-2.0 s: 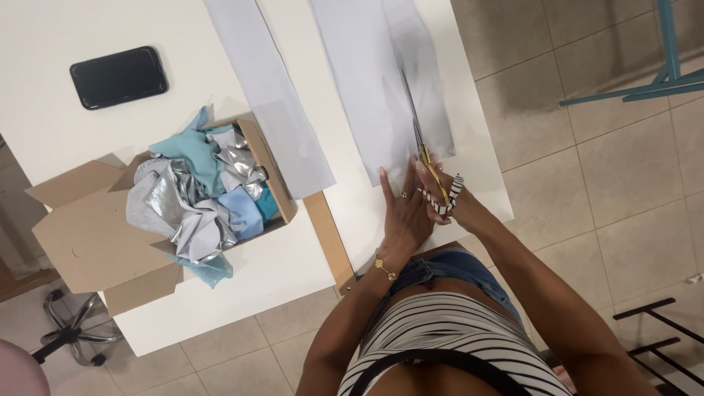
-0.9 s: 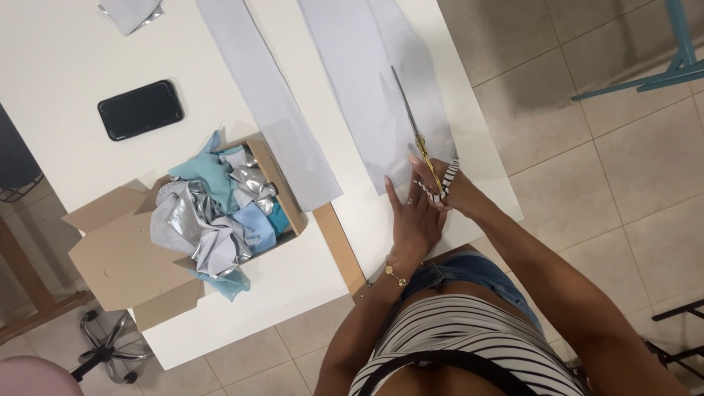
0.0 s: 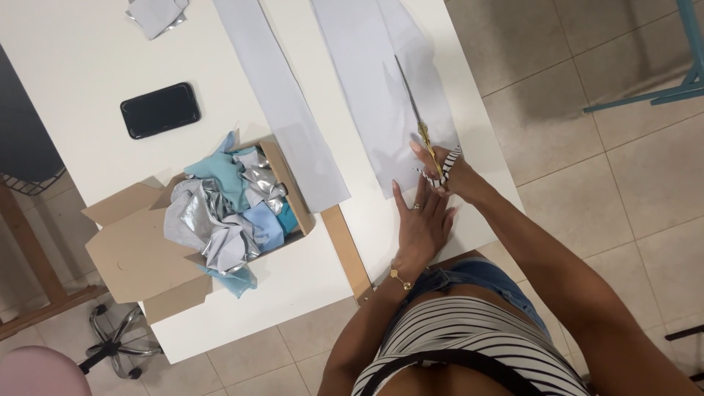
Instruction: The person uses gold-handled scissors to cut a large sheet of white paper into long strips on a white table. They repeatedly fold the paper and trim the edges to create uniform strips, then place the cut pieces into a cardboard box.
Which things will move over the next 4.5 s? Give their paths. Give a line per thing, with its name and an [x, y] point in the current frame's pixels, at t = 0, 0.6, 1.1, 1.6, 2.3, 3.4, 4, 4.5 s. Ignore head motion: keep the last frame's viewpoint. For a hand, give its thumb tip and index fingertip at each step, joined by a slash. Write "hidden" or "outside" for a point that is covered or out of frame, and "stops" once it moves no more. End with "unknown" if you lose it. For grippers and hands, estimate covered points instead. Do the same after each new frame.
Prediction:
gold-handled scissors: [424, 131] [419, 120] [416, 113] [409, 99] [406, 87] [397, 60] [393, 45] [386, 34]
right hand: [410, 146]/[424, 167] [404, 135]/[421, 161] [400, 121]/[415, 149] [398, 109]/[410, 137] [393, 94]/[407, 121] [382, 66]/[405, 92] [377, 49]/[386, 64] [372, 38]/[379, 50]

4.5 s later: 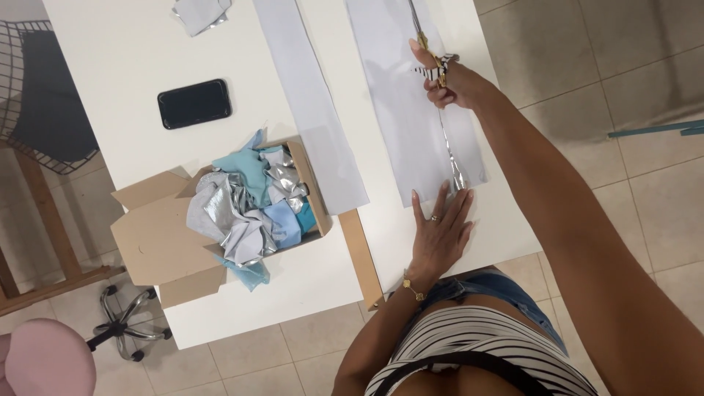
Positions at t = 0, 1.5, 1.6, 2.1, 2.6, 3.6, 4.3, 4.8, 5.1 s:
gold-handled scissors: [422, 41] [417, 10] [418, 11] [412, 3] outside [632, 60] outside outside outside
long tapered white and silver offcut: [469, 156] [469, 156] [469, 156] [469, 156] [469, 156] [454, 105] outside outside outside
left hand: [473, 221]/[472, 191] [477, 223]/[473, 192] [477, 222]/[473, 192] [475, 223]/[472, 192] [474, 222]/[471, 192] [458, 158]/[464, 140] outside [234, 12]/[207, 3] outside
right hand: [409, 44]/[413, 56] [398, 13]/[411, 39] [399, 14]/[411, 38] [393, 4]/[404, 26] outside/[398, 19] [627, 82]/[626, 107] outside outside outside

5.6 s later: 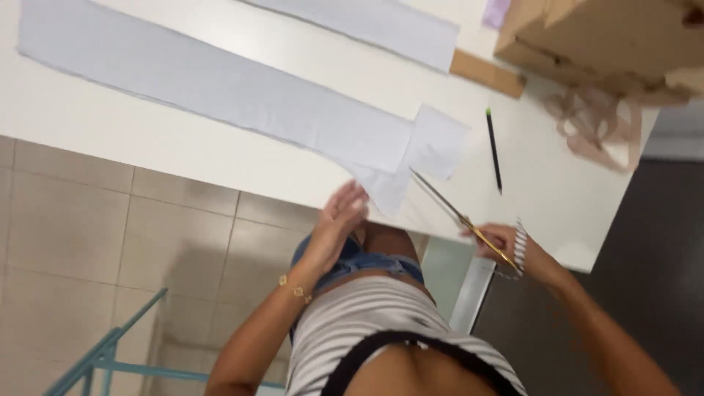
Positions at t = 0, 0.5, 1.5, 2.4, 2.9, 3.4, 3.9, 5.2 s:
gold-handled scissors: [464, 221] [492, 210] [439, 185] [432, 179] [424, 177] [414, 174] [404, 172] [380, 168]
left hand: [359, 207]/[353, 186] [404, 188]/[408, 195] [404, 188]/[408, 192] [406, 188]/[410, 191] [405, 189]/[410, 193] [404, 190]/[410, 193] stops
right hand: [475, 257]/[472, 242] [513, 223]/[499, 227] [452, 203]/[463, 206] [448, 195]/[460, 200] [439, 191]/[450, 197] [429, 189]/[441, 194] [418, 188]/[434, 192] [391, 182]/[412, 188]

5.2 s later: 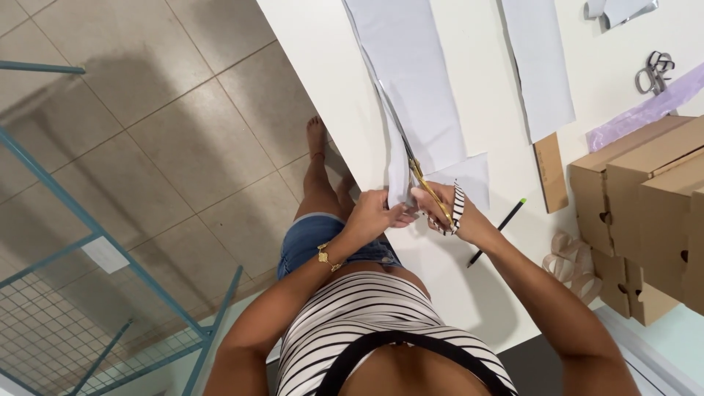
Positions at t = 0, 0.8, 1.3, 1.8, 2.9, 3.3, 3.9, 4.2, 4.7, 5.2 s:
gold-handled scissors: [415, 166] [409, 150] [405, 135] [401, 124] [459, 253] [455, 227] [315, 261] [328, 228] [362, 205] [362, 206]
curved white offcut: [397, 176] [398, 176] [399, 175] [399, 176] [600, 22] [587, 27] stops
left hand: [407, 206]/[408, 205] [407, 209]/[409, 210] [407, 209]/[409, 211] [407, 209]/[410, 210] [597, 44]/[595, 33] [405, 168]/[434, 170] [374, 183]/[392, 188] [376, 181]/[404, 184] stops
right hand: [413, 187]/[422, 206] [412, 172]/[416, 194] [407, 157]/[412, 180] [403, 145]/[409, 168] [435, 260]/[436, 265] [435, 222]/[434, 228] [296, 271]/[284, 269] [316, 231]/[298, 232] [348, 202]/[327, 208] [347, 203]/[327, 209]

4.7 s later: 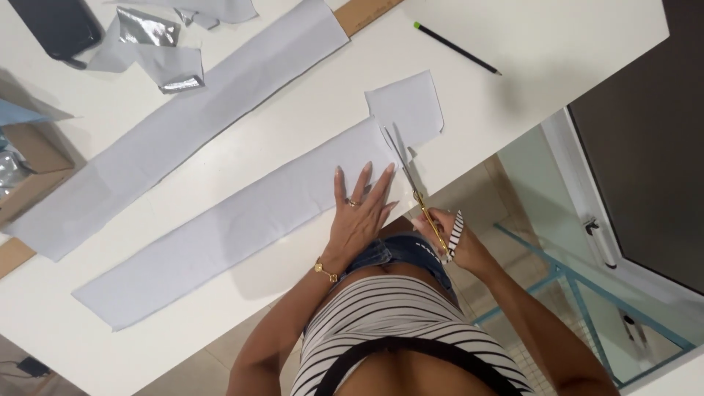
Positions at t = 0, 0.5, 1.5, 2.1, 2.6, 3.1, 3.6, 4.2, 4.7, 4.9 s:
gold-handled scissors: [419, 199] [419, 198] [408, 180] [402, 170] [396, 164] [391, 160] [386, 155] [384, 149] [423, 111] [420, 91]
left hand: [396, 201]/[393, 170] [396, 200]/[392, 170] [395, 200]/[393, 171] [394, 201]/[393, 172] [393, 201]/[394, 171] [393, 201]/[395, 171] [393, 200]/[395, 171] [393, 201]/[395, 170] [382, 194]/[388, 169] [344, 161]/[340, 142]
right hand: [416, 220]/[422, 230] [416, 220]/[423, 229] [411, 195]/[418, 213] [407, 189]/[416, 207] [401, 183]/[413, 200] [397, 176]/[408, 193] [393, 170]/[405, 189] [390, 164]/[404, 181] [448, 134]/[466, 119] [450, 118]/[457, 90]

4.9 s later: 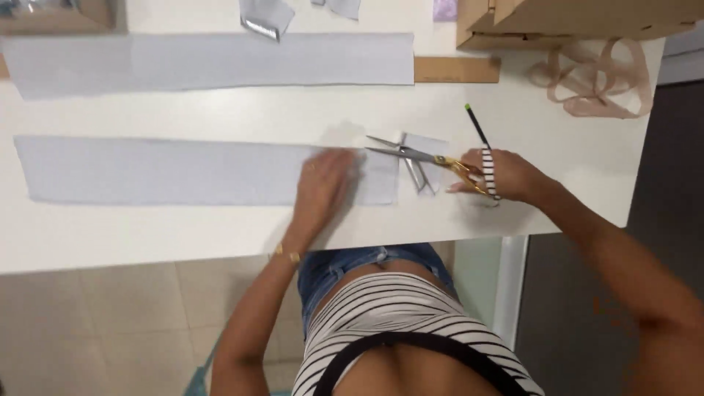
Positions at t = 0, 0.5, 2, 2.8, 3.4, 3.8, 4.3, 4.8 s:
gold-handled scissors: [442, 161] [438, 161] [494, 169] [538, 161] [529, 156] stops
long narrow white strip: [215, 62] [215, 62] [215, 62] [215, 62] [224, 60] [198, 109] [230, 182] [225, 177]
small square white offcut: [422, 163] [423, 174] [394, 19] outside outside hidden hidden hidden
left hand: [349, 177]/[355, 161] [399, 143]/[394, 141] [379, 17]/[379, 28] [52, 180]/[11, 186] [64, 65]/[21, 69] outside [72, 167]/[54, 162] [61, 166]/[23, 160]
right hand: [449, 196]/[463, 178] [445, 186]/[463, 164] [491, 199]/[509, 181] [533, 197]/[539, 162] [402, 67]/[427, 62] [428, 95]/[452, 85] [399, 191]/[432, 179] [388, 179]/[421, 168]

